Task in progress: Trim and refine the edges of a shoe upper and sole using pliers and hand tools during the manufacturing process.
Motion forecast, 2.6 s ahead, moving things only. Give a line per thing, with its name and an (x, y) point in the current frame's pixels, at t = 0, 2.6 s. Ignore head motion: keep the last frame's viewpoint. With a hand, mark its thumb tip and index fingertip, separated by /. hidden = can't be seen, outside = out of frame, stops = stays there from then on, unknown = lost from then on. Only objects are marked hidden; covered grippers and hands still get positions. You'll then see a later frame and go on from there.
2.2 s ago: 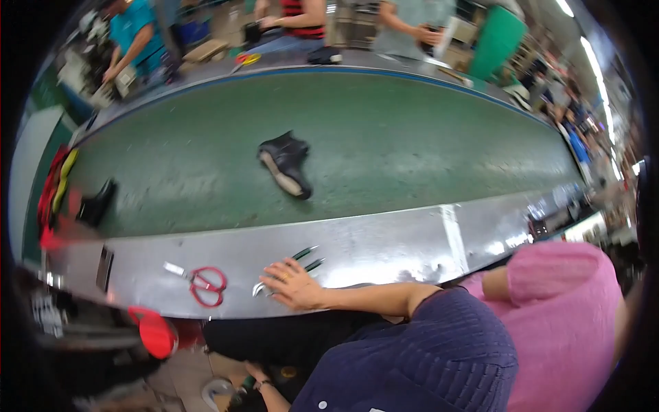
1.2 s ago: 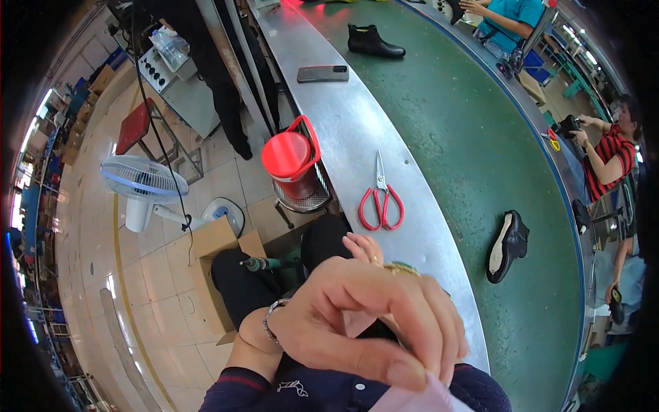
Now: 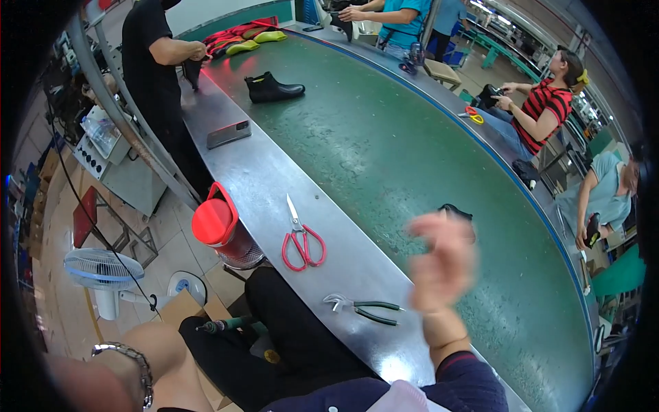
right hand: (411, 257)/(423, 234) (537, 340)/(550, 329)

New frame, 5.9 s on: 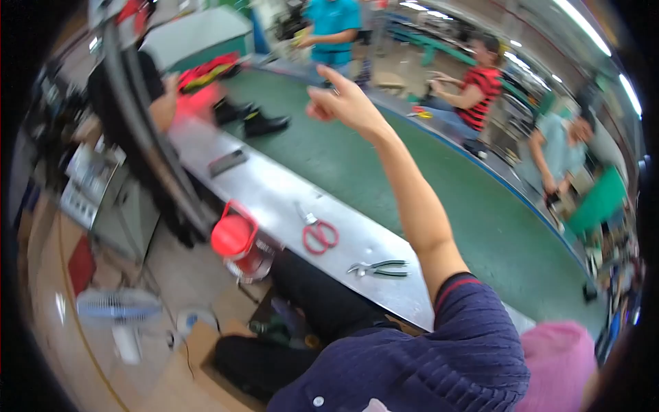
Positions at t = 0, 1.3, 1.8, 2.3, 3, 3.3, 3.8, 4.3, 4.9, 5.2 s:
black leather ankle boot with white underside: hidden hidden hidden hidden (251, 325) (269, 310) (271, 305) (265, 356) (276, 348) (277, 341)
green-handled lasting pliers: (377, 269) (377, 269) (377, 269) (377, 269) (377, 269) (377, 269) (377, 269) (377, 269) (341, 287) (283, 322)
left hand: outside/(71, 377) outside outside outside (288, 394)/(179, 320) (313, 336)/(242, 298) (310, 329)/(245, 301) (266, 363)/(256, 356) (258, 337)/(258, 334) (259, 331)/(232, 331)

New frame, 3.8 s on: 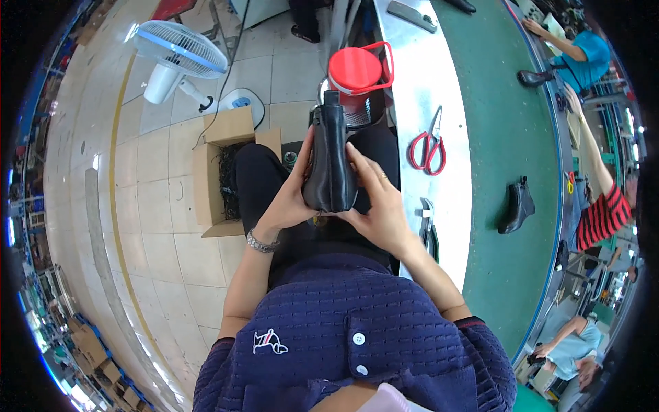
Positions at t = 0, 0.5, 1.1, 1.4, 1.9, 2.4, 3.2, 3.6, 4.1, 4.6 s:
black leather ankle boot with white underside: (329, 160) (268, 193) (285, 197) (294, 194) (290, 191) (294, 189) (292, 191) (293, 193) (287, 199) (296, 194)
green-handled lasting pliers: (429, 229) (429, 229) (397, 212) (313, 184) (298, 165) (285, 154) (233, 141) (290, 143) (438, 194) (415, 219)
red-handled scissors: (429, 144) (429, 144) (429, 144) (429, 144) (429, 144) (429, 144) (429, 144) (429, 144) (429, 144) (408, 164)
left hand: (337, 217)/(307, 131) (261, 202)/(260, 185) (281, 174)/(284, 168) (288, 169)/(263, 145) (272, 156)/(274, 143) (274, 168)/(281, 148) (274, 165)/(275, 148) (272, 160)/(267, 144) (272, 145)/(276, 135) (274, 172)/(268, 154)
right hand: (337, 212)/(349, 146) (402, 220)/(423, 194) (395, 211)/(396, 187) (323, 194)/(319, 157) (314, 183)/(310, 149) (324, 182)/(312, 141) (305, 169)/(288, 125) (340, 178)/(339, 134) (427, 201)/(440, 184) (408, 176)/(403, 175)

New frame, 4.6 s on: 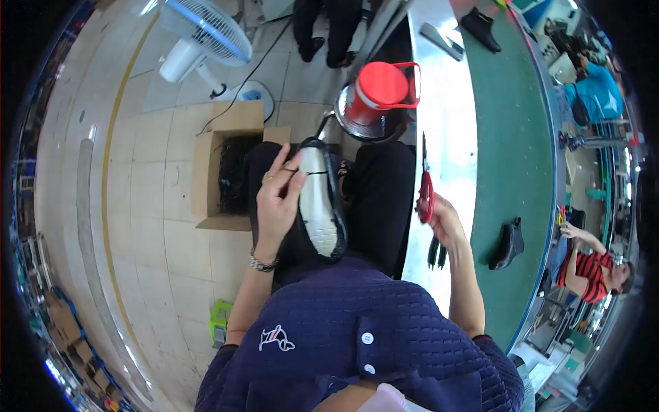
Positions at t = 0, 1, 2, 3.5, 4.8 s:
black leather ankle boot with white underside: (321, 201) (319, 201) (346, 190) (352, 155) (357, 152)
green-handled lasting pliers: (438, 247) (438, 247) (446, 228) (413, 151) (399, 159)
red-handled scissors: (425, 185) (416, 220) (454, 167) stops
left hand: (303, 175)/(298, 156) (301, 176)/(299, 169) (360, 199)/(373, 171) (361, 176)/(366, 143) (363, 172)/(364, 146)
right hand: (424, 197)/(418, 195) (407, 208)/(401, 221) (433, 233)/(448, 226) (401, 163)/(402, 129) (385, 170)/(386, 135)

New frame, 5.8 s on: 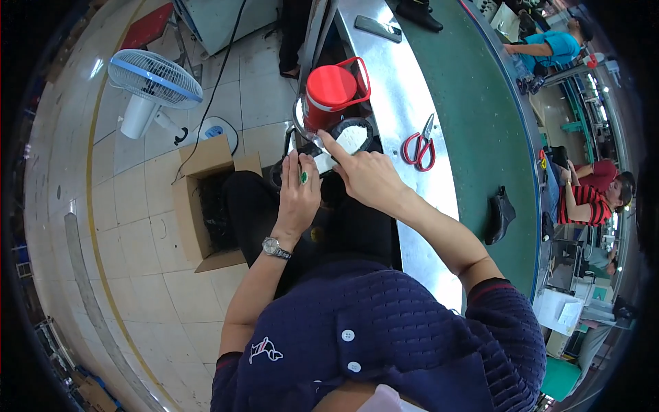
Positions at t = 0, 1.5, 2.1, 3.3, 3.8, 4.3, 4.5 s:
black leather ankle boot with white underside: (323, 154) (288, 213) (299, 211) stops
green-handled lasting pliers: (334, 154) (325, 220) (318, 229) (293, 202) (323, 226) (292, 229) (303, 224)
left hand: (312, 180)/(310, 158) (268, 220)/(262, 215) (274, 213)/(284, 193) (296, 217)/(276, 184) (270, 225)/(284, 201) (303, 229)/(284, 199) (309, 235)/(285, 201)
right hand: (341, 170)/(328, 131) (333, 234)/(314, 202) (334, 237)/(300, 216) (312, 207)/(272, 188) (347, 226)/(297, 241) (316, 235)/(269, 221) (318, 222)/(278, 211)

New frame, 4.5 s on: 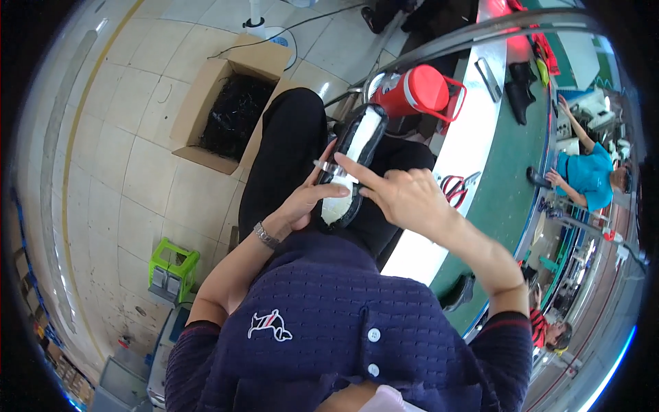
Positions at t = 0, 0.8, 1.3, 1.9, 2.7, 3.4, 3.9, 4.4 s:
black leather ankle boot with white underside: (348, 167) (356, 160) (354, 166) (353, 162) (351, 162) (356, 199) (353, 202) (349, 192)
green-handled lasting pliers: (355, 179) (348, 194) (337, 222) (393, 131) (421, 196) (380, 247) (376, 252) (362, 237)
left hand: (346, 192)/(334, 146) (345, 219)/(340, 180) (343, 224)/(344, 208) (337, 164)/(333, 184) (368, 157)/(351, 138) (339, 233)/(352, 154) (374, 187)/(362, 179) (367, 172)/(357, 174)
right hand: (368, 188)/(343, 151) (364, 210)/(330, 178) (367, 223)/(332, 200) (392, 143)/(386, 105) (432, 201)/(413, 189) (386, 229)/(369, 242) (372, 231)/(374, 260) (360, 225)/(365, 253)

